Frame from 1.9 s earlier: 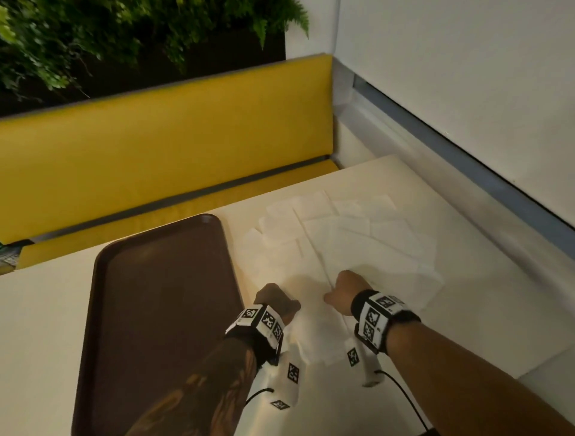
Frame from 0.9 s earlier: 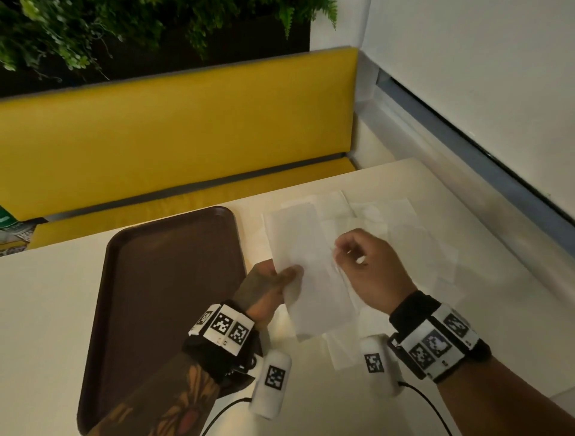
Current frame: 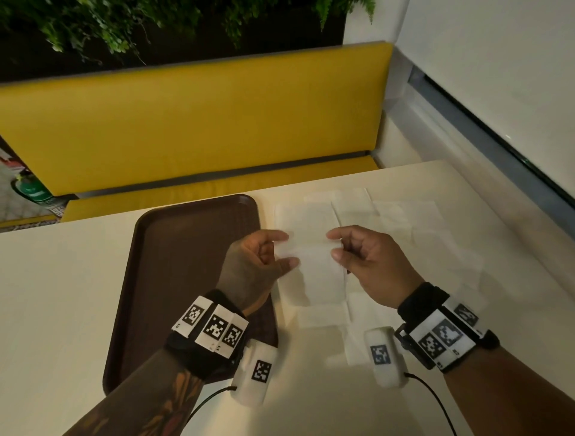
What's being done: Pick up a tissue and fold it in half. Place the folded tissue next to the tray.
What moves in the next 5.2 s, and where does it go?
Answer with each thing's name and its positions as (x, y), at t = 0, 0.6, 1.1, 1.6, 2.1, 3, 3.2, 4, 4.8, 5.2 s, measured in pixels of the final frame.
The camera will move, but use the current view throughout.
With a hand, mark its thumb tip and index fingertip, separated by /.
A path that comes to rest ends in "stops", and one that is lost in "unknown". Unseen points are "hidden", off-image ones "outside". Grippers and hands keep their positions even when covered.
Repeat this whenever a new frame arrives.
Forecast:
white paper tissue: (310, 254) (302, 292) (288, 323) (255, 412) (250, 420) stops
white paper tissue: hidden hidden hidden (309, 290) (309, 290) (309, 290) (309, 290) (317, 277) (293, 255) (285, 275)
left hand: (299, 262)/(286, 234) (294, 262)/(289, 261) (268, 287)/(272, 289) (233, 385)/(228, 396) (229, 388)/(224, 404) (255, 416)/(247, 387) (268, 339)/(264, 336) (300, 281)/(298, 277) (278, 249)/(290, 247) (278, 263)/(242, 214)
right hand: (333, 252)/(326, 240) (295, 267)/(294, 261) (286, 288)/(290, 293) (258, 380)/(265, 386) (262, 385)/(275, 388) (254, 404)/(265, 376) (303, 312)/(315, 305) (326, 270)/(335, 273) (321, 243)/(332, 221) (313, 252)/(305, 231)

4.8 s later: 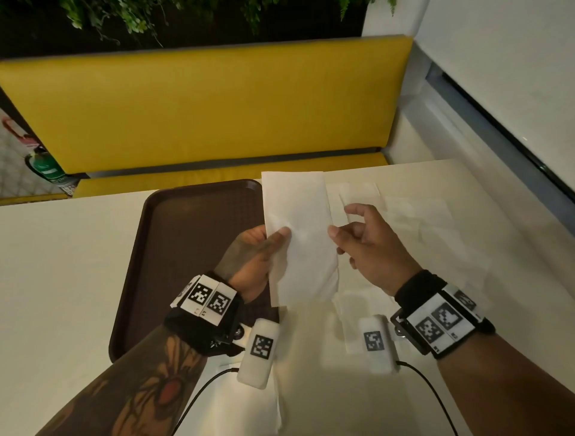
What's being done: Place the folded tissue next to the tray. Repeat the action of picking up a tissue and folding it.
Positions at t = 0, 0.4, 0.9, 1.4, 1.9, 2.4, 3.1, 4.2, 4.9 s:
white paper tissue: (301, 237) (292, 256) (288, 252) (260, 325) (240, 401) (238, 409) (253, 403) stops
white paper tissue: hidden hidden hidden (333, 267) (333, 267) (333, 267) (333, 267) (331, 263) (321, 268)
left hand: (286, 232)/(297, 232) (285, 245)/(252, 196) (277, 236)/(276, 234) (244, 293)/(241, 291) (225, 370)/(217, 359) (230, 369)/(229, 358) (284, 289)/(282, 296) (338, 269)/(337, 254) (309, 243)/(284, 205)
right hand: (329, 229)/(341, 209) (321, 237)/(314, 216) (296, 242)/(297, 218) (280, 287)/(283, 295) (258, 363)/(261, 364) (257, 368)/(255, 360) (350, 286)/(357, 266) (330, 222)/(330, 244) (339, 242)/(337, 244)

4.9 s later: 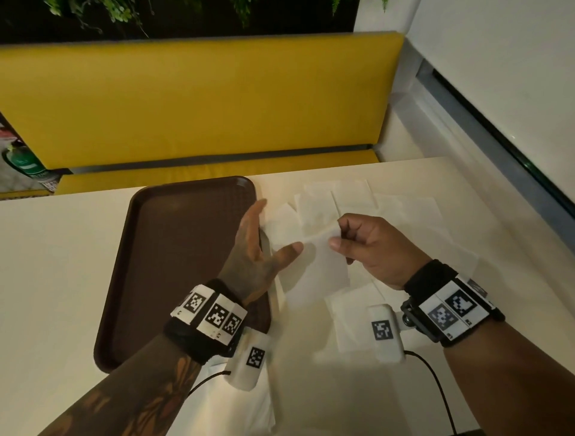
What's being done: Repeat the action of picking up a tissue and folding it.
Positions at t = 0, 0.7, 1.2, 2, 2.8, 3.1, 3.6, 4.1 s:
white paper tissue: (314, 268) (298, 271) (257, 334) (234, 406) (243, 390) stops
white paper tissue: (317, 214) (317, 214) (317, 214) (317, 214) (317, 214) (319, 219) (291, 265) (270, 263)
left hand: (301, 242)/(276, 204) (286, 243)/(289, 240) (240, 310)/(238, 311) (223, 372)/(202, 377) (282, 261)/(281, 268) (287, 243)/(288, 256) (278, 249)/(285, 249) (246, 254)/(255, 239)
right hand: (332, 241)/(330, 243) (314, 241)/(316, 246) (274, 296)/(276, 302) (248, 366)/(260, 355) (314, 255)/(316, 246) (311, 244)/(312, 237) (294, 264)/(305, 266) (294, 249)/(288, 248)

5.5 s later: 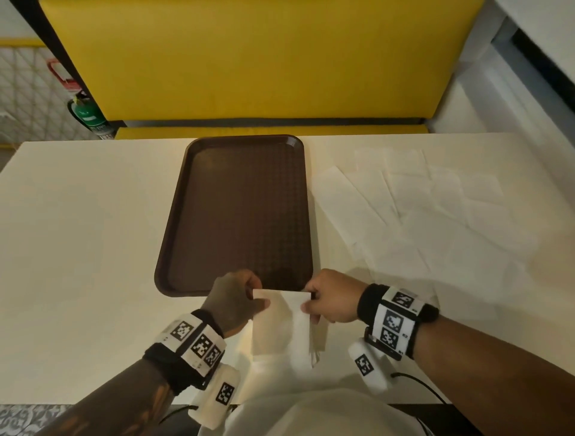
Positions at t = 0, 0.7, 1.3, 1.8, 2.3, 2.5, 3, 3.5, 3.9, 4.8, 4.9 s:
white paper tissue: (282, 324) (283, 336) (291, 331) (291, 331) (291, 331) (291, 331) (291, 331) (291, 331) (291, 331) hidden hidden
white paper tissue: (347, 205) (347, 205) (347, 205) (350, 206) (342, 204) (347, 195) (338, 181) (339, 210) (324, 213) (282, 326) (282, 329)
left hand: (267, 300)/(261, 291) (276, 307)/(274, 305) (307, 229)/(307, 232) (317, 216)/(315, 206) (343, 209)/(347, 206) (326, 188)/(325, 200) (312, 178)/(314, 169) (301, 190)/(316, 191) (313, 198)/(295, 173) (265, 303)/(258, 296) (266, 309)/(257, 304)
right hand: (303, 305)/(304, 313) (295, 306)/(304, 310) (349, 218)/(373, 201) (355, 197)/(367, 199) (350, 204)/(355, 201) (373, 157)/(388, 147) (361, 181)/(352, 172) (352, 175)/(345, 181) (337, 185)/(326, 191) (295, 308)/(301, 308) (294, 309)/(304, 306)

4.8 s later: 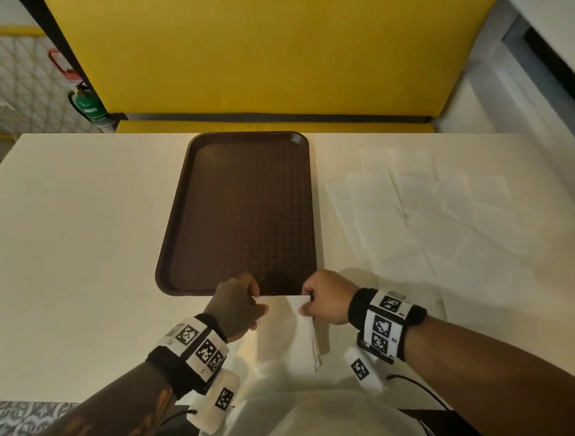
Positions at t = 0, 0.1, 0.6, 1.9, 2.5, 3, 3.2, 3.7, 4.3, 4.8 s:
white paper tissue: (285, 329) (284, 332) (283, 342) (297, 330) stops
white paper tissue: (377, 214) (377, 214) (377, 214) (373, 219) (349, 256) (343, 255) (347, 258) (351, 211) (327, 216) (325, 229)
left hand: (267, 305)/(260, 297) (268, 310)/(259, 305) (273, 307)/(270, 302) (341, 228)/(335, 235) (326, 231)/(321, 242) (325, 238)/(321, 245) (331, 239)/(326, 245) (352, 209)/(351, 212) (311, 206)/(318, 203) (289, 203)/(301, 204)
right hand: (298, 310)/(304, 310) (296, 311)/(307, 308) (291, 315)/(299, 310) (368, 226)/(378, 231) (367, 231)/(376, 236) (352, 248)/(368, 251) (354, 251)/(374, 253) (351, 198)/(343, 214) (346, 213)/(343, 215) (355, 204)/(345, 207)

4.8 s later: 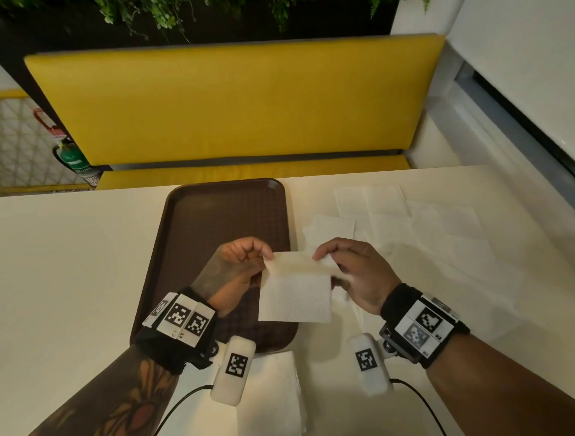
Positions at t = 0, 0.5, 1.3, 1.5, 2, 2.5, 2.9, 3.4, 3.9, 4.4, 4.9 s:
white paper tissue: (296, 286) (302, 277) (276, 297) (269, 332) (267, 393) (264, 408) (265, 409) hidden hidden hidden hidden
white paper tissue: (330, 230) (330, 230) (330, 230) (330, 230) (330, 230) (330, 230) (330, 230) (330, 230) (323, 239) (310, 239) (313, 258)
left hand: (262, 258)/(273, 259) (266, 252)/(273, 257) (257, 270)/(259, 267) (251, 302)/(248, 303) (249, 362)/(240, 359) (259, 376)/(258, 363) (268, 362)/(267, 347) (291, 280)/(291, 279) (302, 262)/(301, 265) (303, 246)/(312, 248) (304, 254)/(305, 247)
right hand: (327, 255)/(316, 261) (308, 249)/(297, 249) (288, 271)/(291, 274) (287, 302)/(290, 308) (280, 359)/(287, 355) (272, 376)/(274, 357) (285, 340)/(294, 335) (327, 256)/(356, 253) (330, 246)/(337, 254) (305, 257)/(309, 254) (328, 252)/(320, 244)

